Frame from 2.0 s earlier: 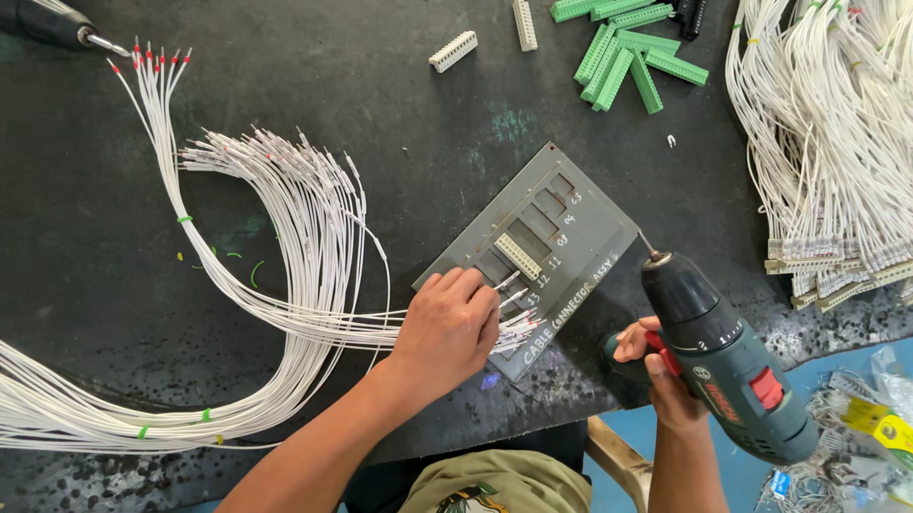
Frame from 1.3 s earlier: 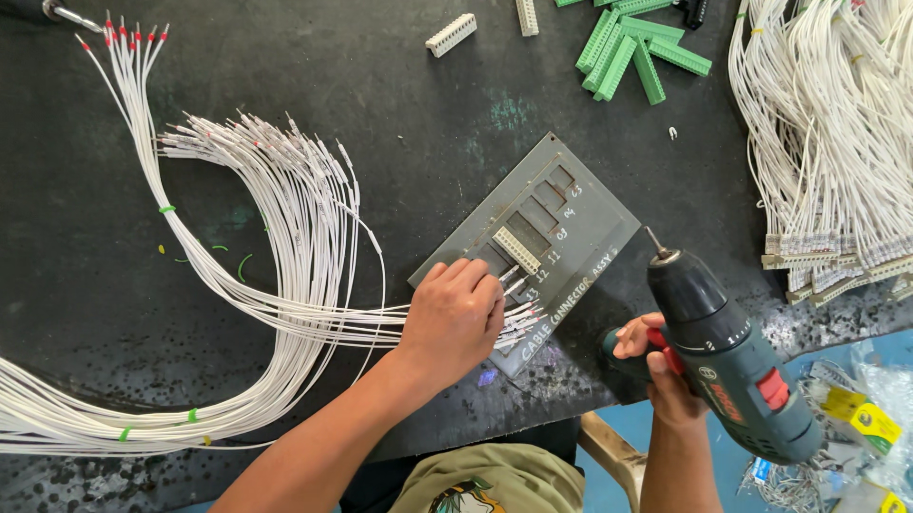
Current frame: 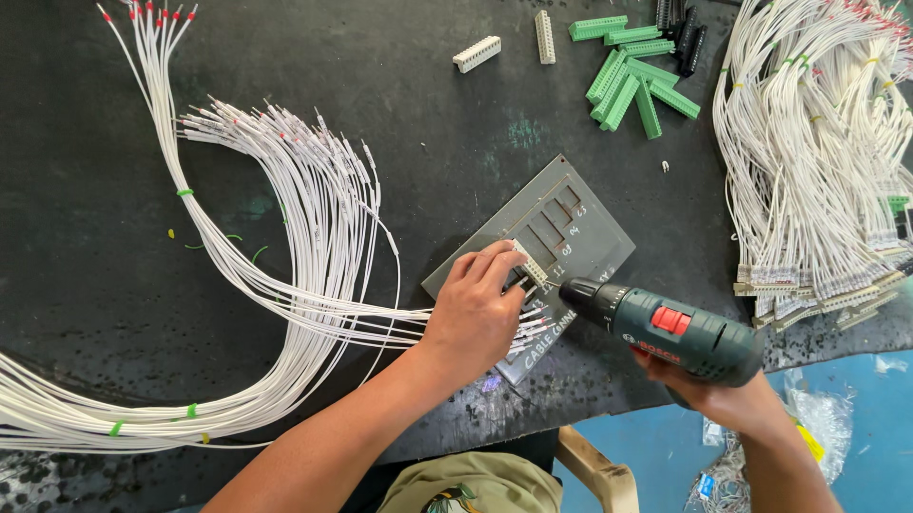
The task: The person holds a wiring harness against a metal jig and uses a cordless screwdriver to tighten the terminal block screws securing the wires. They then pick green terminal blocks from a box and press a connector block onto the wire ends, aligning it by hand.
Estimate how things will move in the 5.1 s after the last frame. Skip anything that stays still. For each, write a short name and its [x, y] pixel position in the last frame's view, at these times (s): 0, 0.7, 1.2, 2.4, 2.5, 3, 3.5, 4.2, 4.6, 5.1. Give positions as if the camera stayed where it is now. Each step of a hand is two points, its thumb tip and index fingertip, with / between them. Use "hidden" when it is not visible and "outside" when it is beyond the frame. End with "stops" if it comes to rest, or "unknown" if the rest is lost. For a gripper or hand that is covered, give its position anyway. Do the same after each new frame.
teal Bosch cordless screwdriver with black chuck: [663, 329] [642, 313] [632, 298] [648, 317] stops
left hand: [511, 308]/[508, 306] [507, 312]/[509, 307] [505, 310]/[503, 305] [526, 318]/[517, 305] [520, 309]/[519, 302] [531, 316]/[529, 314] [526, 316]/[525, 313] [527, 313]/[523, 310] [525, 313]/[521, 312] [511, 304]/[504, 301]
right hand: [653, 371]/[648, 348] [687, 356]/[654, 279] [661, 336]/[649, 297] [626, 346]/[630, 322] stops

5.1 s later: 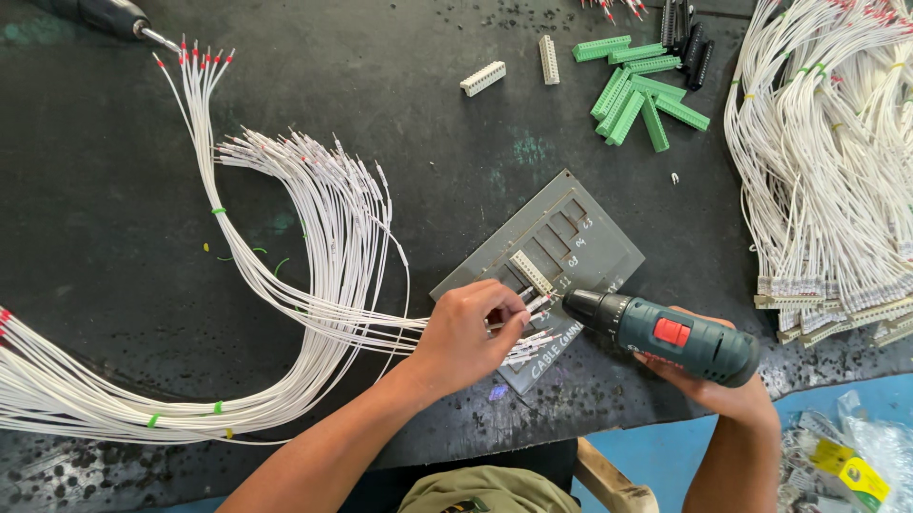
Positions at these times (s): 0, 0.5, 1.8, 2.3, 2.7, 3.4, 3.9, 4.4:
teal Bosch cordless screwdriver with black chuck: [666, 336] [668, 343] [674, 333] [697, 336] [663, 327] [677, 343] [684, 333] [682, 330]
white wire harness with red tips and a green tie: [265, 284] [261, 288] [275, 284] [274, 285] [265, 298] [255, 304] stops
left hand: [523, 316]/[516, 313] [494, 294]/[484, 294] [494, 292]/[495, 289] [496, 294]/[501, 289] [503, 311]/[508, 296] [503, 318]/[504, 309] stops
right hand: [643, 363]/[647, 340] [651, 369]/[652, 350] [652, 359]/[651, 340] [668, 370]/[667, 351] [643, 362]/[639, 341] [651, 373]/[657, 340] [660, 372]/[656, 353] [672, 373]/[667, 345]

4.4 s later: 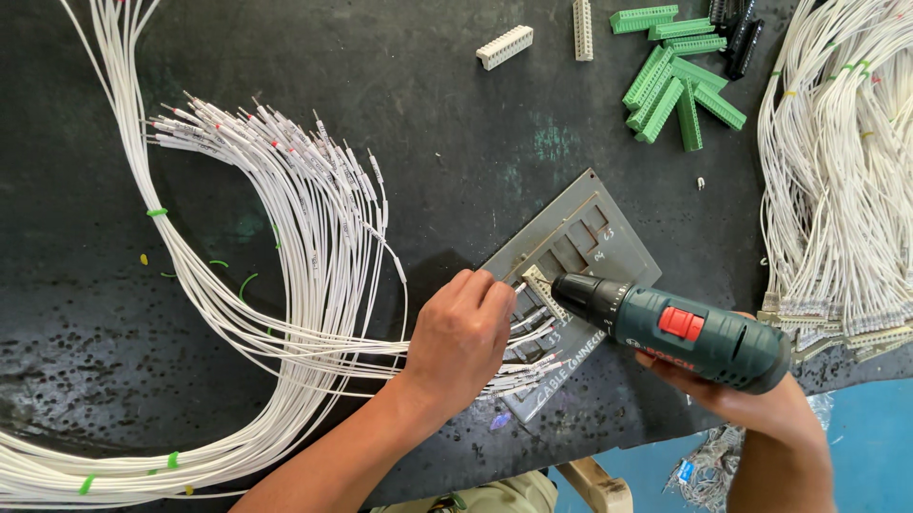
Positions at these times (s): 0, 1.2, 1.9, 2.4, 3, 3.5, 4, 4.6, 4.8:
teal Bosch cordless screwdriver with black chuck: [675, 332] [628, 275] [605, 275] [601, 279] [610, 285] [615, 285] [622, 292] [628, 299] [632, 303]
white wire harness with red tips and a green tie: [215, 302] [213, 289] [213, 274] [213, 280] [214, 283] [215, 283] [214, 283] [208, 286] [206, 288]
left hand: [500, 317]/[503, 309] [495, 300]/[498, 294] [491, 322]/[491, 315] [508, 325]/[507, 319] [513, 334]/[514, 327] [508, 331]/[507, 326] [512, 330]/[504, 328] [496, 310]/[487, 315] [490, 304]/[483, 309]
right hand: [659, 374]/[659, 347] [652, 322]/[657, 293] [593, 313]/[591, 292] [586, 314]/[594, 291] [594, 318]/[600, 291] [596, 318]/[605, 294] [602, 324]/[609, 298] [607, 330]/[616, 307] [608, 332]/[618, 309]

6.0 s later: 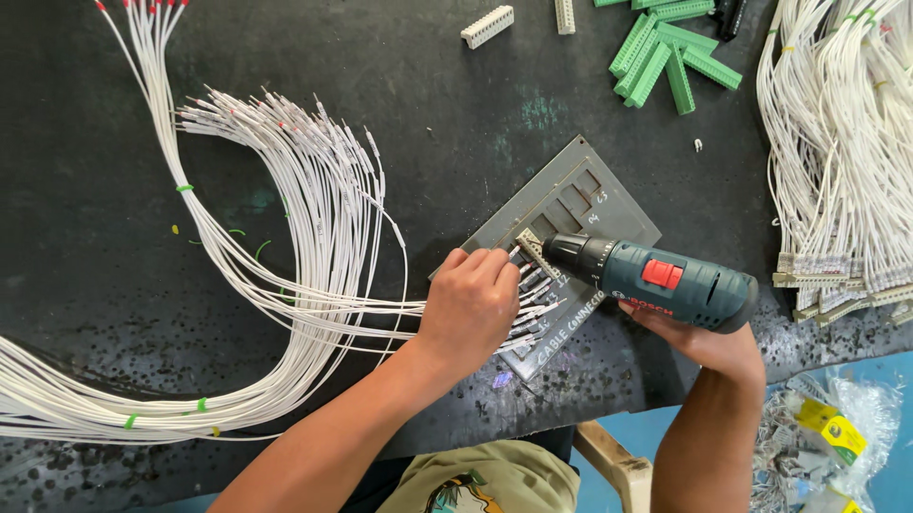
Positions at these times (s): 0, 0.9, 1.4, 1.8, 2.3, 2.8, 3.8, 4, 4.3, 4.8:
teal Bosch cordless screwdriver with black chuck: [655, 281] [643, 268] [671, 281] [674, 285] [673, 308] [673, 260] [668, 261] [666, 263] [665, 269] [645, 259]
white wire harness with red tips and a green tie: [238, 268] [255, 255] [261, 252] [261, 255] [265, 260] [260, 264] [256, 264] [257, 263] [254, 263] [245, 266]
right hand: [631, 313]/[635, 288] [621, 304]/[625, 284] [644, 315]/[648, 298] [652, 322]/[660, 310] [703, 345]/[674, 290] [672, 315]/[663, 282] [659, 316]/[663, 285] [655, 315]/[656, 279] [651, 321]/[651, 287] [641, 308]/[676, 286]

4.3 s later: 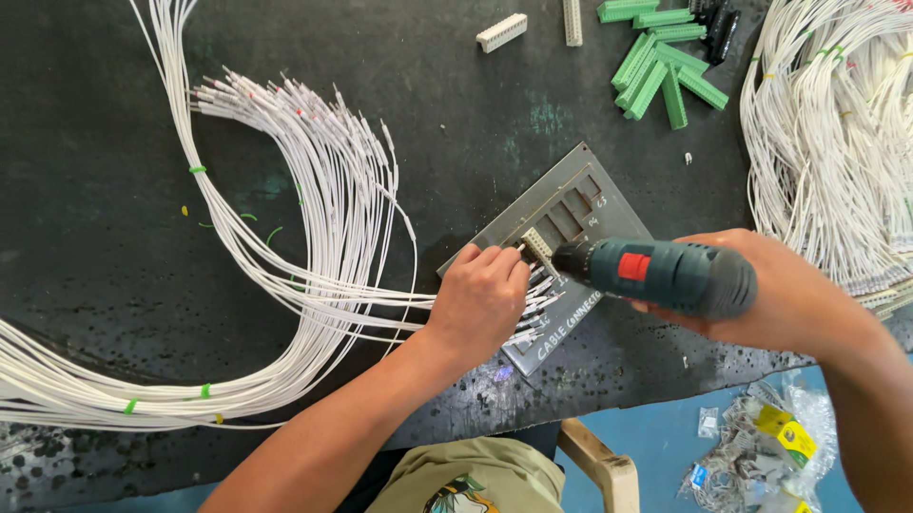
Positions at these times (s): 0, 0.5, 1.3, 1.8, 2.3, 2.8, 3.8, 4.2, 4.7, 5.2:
teal Bosch cordless screwdriver with black chuck: [655, 274] [635, 264] [647, 284] [655, 294] [674, 285] [679, 291] [732, 294] [745, 297] [698, 294] [634, 292]
white wire harness with red tips and a green tie: [250, 252] [241, 254] [239, 254] [240, 258] [249, 261] [252, 260] [276, 268] [276, 268] [256, 262] [235, 261]
left hand: [513, 289]/[512, 292] [508, 292]/[507, 295] [506, 289]/[504, 295] [509, 294]/[506, 298] [514, 299]/[513, 302] [522, 299]/[520, 302] [533, 292]/[539, 289] [548, 289]/[549, 291] [531, 291]/[532, 292] [510, 288]/[502, 296]
right hand: [640, 322]/[640, 290] [631, 311]/[663, 290] [632, 327]/[635, 298] [650, 338]/[639, 309] [662, 333]/[666, 303] [664, 338]/[662, 302] [699, 338]/[699, 304] [707, 335]/[706, 300] [677, 338]/[668, 305] [673, 337]/[606, 259]

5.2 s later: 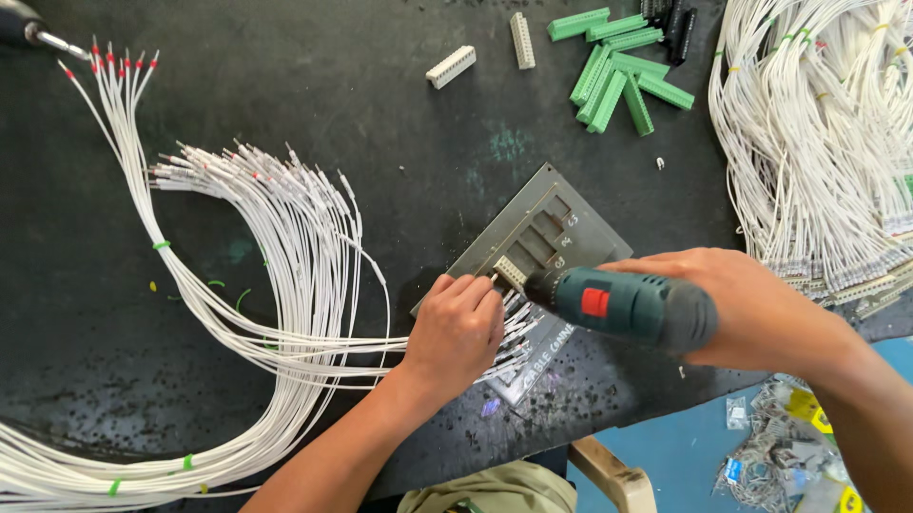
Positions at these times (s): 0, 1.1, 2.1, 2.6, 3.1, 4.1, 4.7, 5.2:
teal Bosch cordless screwdriver with black chuck: [622, 304] [594, 328] [605, 288] [601, 271] [603, 274] [615, 297] [616, 306] [620, 305]
white wire harness with red tips and a green tie: [220, 319] [208, 326] [217, 304] [242, 295] [227, 300] [220, 311] stops
left hand: [498, 311]/[491, 320] [492, 319]/[481, 327] [489, 326]/[482, 318] [499, 324]/[493, 321] [499, 322]/[493, 317] [489, 325]/[483, 326] [482, 328]/[478, 327] [493, 319]/[492, 314]
right hand: [667, 345]/[591, 272] [640, 353]/[628, 306] [600, 328]/[597, 305] [596, 307]/[591, 290] [601, 314]/[597, 293] [601, 332]/[609, 302] [600, 339]/[608, 305] [606, 341]/[607, 318]

